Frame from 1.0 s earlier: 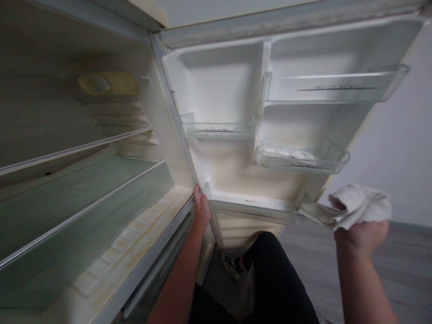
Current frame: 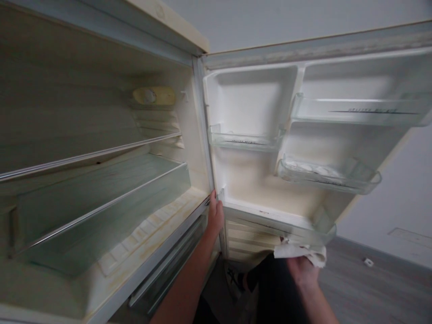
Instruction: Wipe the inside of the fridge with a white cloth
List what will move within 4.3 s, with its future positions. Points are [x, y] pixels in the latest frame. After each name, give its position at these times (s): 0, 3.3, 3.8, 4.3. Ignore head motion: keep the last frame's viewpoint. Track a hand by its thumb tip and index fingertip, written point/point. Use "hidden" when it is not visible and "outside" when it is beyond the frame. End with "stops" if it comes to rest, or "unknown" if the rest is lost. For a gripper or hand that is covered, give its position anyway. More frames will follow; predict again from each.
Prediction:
white cloth: [300, 252] [205, 322] [231, 303] hidden
white upper fridge door: [297, 146] hidden hidden [86, 121]
left hand: [219, 201]/[215, 190] outside outside outside
right hand: [305, 240]/[282, 236] [198, 307]/[204, 288] [230, 318]/[233, 302] unknown

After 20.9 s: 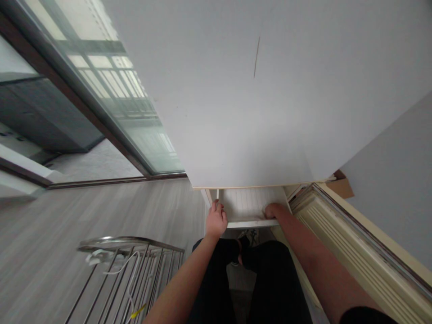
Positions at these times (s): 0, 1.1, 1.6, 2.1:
white cloth: hidden [232, 212] [259, 245] [293, 286]
left hand: [222, 211]/[224, 209] [223, 211]/[224, 206] [218, 218]/[218, 214] [227, 232]/[222, 230]
right hand: [269, 220]/[268, 220] [231, 209]/[228, 208] unknown

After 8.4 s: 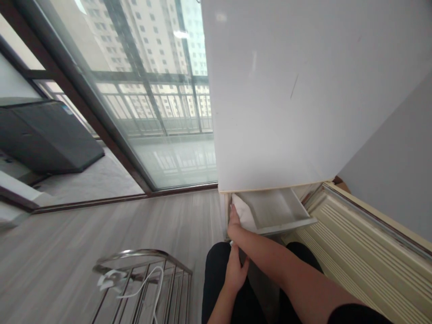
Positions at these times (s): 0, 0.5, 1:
left hand: [247, 256]/[240, 238] [242, 253]/[240, 244] [242, 254]/[241, 255]

